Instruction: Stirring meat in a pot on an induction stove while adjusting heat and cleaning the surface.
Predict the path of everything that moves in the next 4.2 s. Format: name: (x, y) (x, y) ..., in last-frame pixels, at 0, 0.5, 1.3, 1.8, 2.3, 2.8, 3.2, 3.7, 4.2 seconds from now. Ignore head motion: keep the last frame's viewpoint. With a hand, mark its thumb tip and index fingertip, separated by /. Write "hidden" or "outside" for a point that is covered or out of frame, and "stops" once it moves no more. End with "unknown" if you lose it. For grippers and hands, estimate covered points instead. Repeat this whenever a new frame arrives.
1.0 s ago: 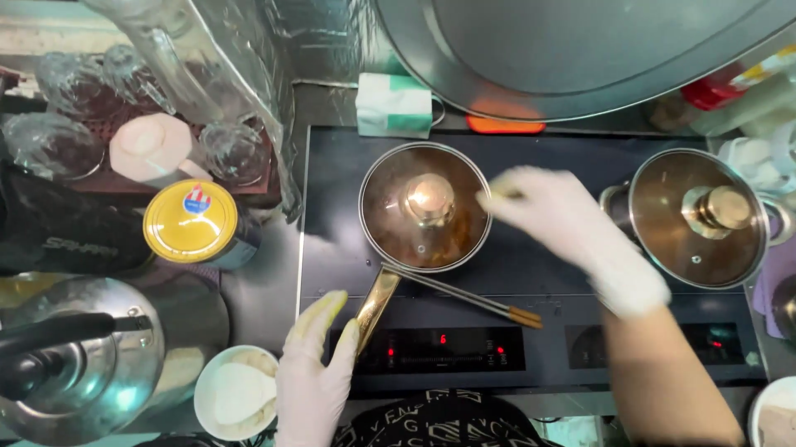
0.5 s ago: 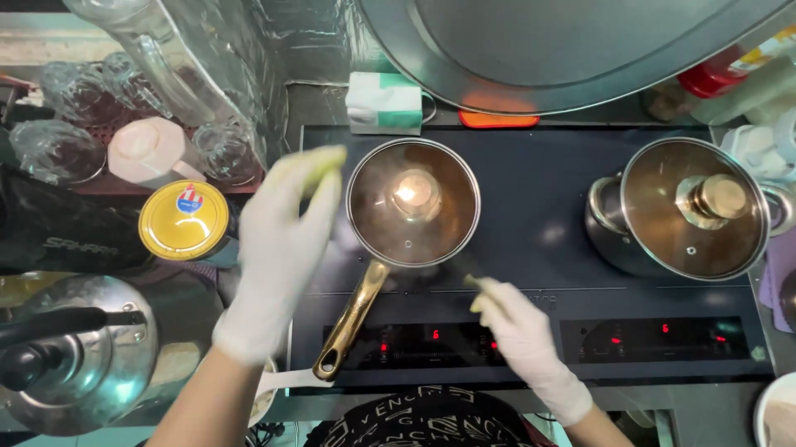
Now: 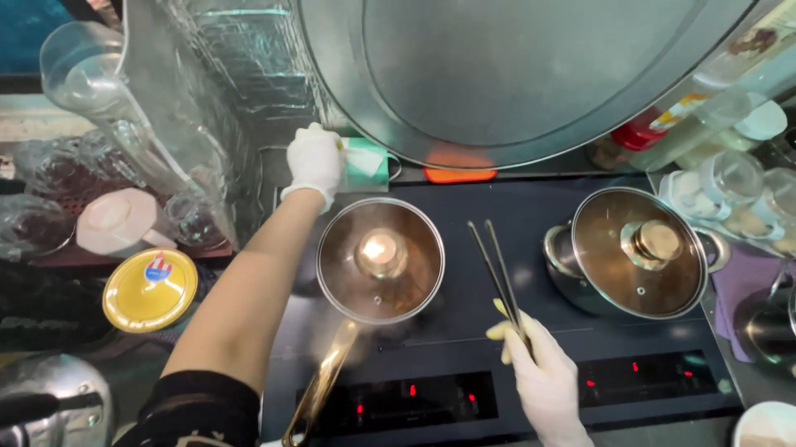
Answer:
pair of metal chopsticks with wooden handles: (507, 304) (534, 305) (546, 329) (572, 418) (490, 406) (506, 394) (498, 392) (506, 388) (574, 387)
white paper tissue: (357, 158) (356, 159) (305, 90) (570, 382) (444, 409) (379, 345) (386, 339) (410, 335) (426, 329)
left hand: (346, 150)/(333, 148) (327, 153)/(334, 152) (257, 50)/(256, 48) (517, 405)/(524, 383) (433, 425)/(437, 405) (389, 374)/(378, 340) (381, 360)/(381, 341) (413, 338)/(415, 344) (458, 395)/(469, 377)
right hand: (511, 331)/(501, 304) (529, 333)/(511, 327) (544, 351)/(523, 343) (535, 392)/(538, 388) (475, 422)/(482, 438) (493, 404)/(463, 398) (487, 402)/(459, 393) (493, 396)/(463, 390) (551, 397)/(523, 382)

